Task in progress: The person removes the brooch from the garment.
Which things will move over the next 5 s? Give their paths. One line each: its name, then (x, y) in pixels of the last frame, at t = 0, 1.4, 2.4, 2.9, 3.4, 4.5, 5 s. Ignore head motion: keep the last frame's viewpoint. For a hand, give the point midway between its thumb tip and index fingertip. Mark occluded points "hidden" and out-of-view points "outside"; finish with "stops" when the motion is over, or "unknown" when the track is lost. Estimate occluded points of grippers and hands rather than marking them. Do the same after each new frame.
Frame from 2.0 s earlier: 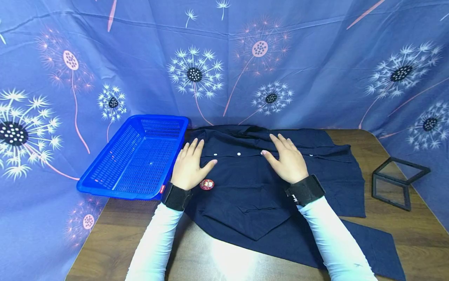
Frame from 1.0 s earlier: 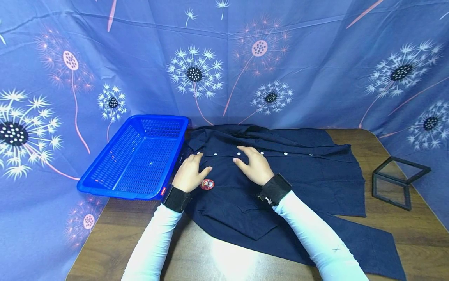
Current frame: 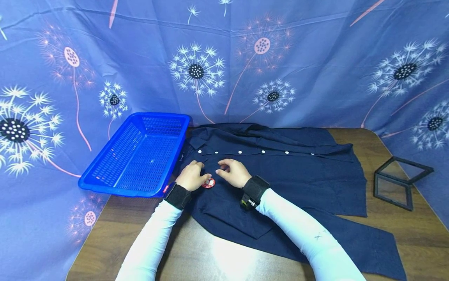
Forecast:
left hand: (210, 172) (210, 181) (209, 181) (211, 179) (212, 182) (211, 185) (210, 185)
right hand: (221, 168) (217, 179) stops

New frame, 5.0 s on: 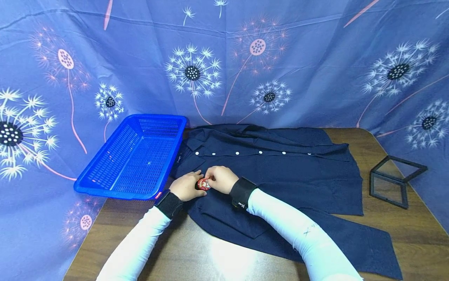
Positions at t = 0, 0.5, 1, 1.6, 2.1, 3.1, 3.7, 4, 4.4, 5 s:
right hand: (211, 182) (211, 183) (210, 186) (210, 189) (210, 191) (212, 191) (211, 193) stops

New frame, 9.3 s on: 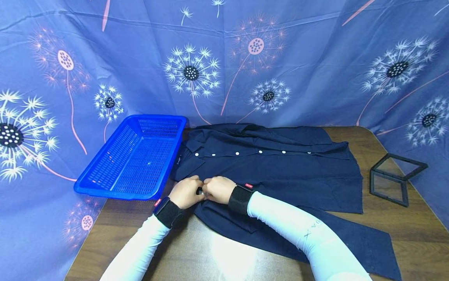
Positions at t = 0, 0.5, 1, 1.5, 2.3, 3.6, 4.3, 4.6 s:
left hand: (208, 196) (208, 197) (209, 196) (209, 194) (209, 193) (205, 190) (204, 186) (204, 186)
right hand: (211, 198) (209, 197) (210, 196) (212, 198) (211, 196) (213, 189) stops

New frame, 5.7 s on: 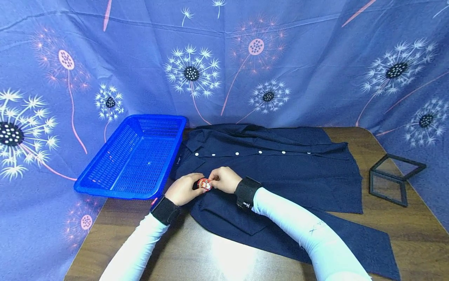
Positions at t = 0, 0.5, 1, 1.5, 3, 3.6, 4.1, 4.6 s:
round red pin badge: (205, 184) (205, 187) (205, 188) (205, 189) (209, 189) (221, 177) (233, 167) (245, 158)
right hand: (214, 186) (214, 188) (214, 189) (215, 190) (219, 189) (231, 178) (244, 169) (256, 160)

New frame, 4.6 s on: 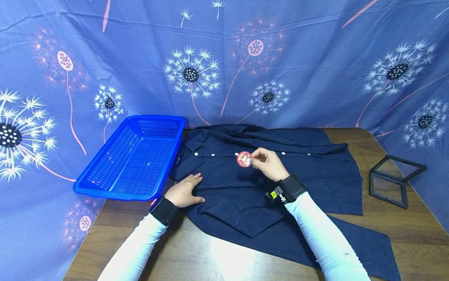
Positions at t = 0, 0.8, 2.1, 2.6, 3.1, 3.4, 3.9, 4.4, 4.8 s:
round red pin badge: (244, 159) (258, 150) (258, 151) (256, 150) (253, 152) (250, 154) (244, 158) (241, 160) (240, 160)
left hand: (207, 190) (206, 191) (226, 170) (238, 165) (242, 160) (243, 160) (243, 159) (239, 161) (239, 161)
right hand: (255, 161) (269, 153) (269, 154) (268, 154) (264, 155) (261, 157) (255, 161) (253, 163) (251, 165)

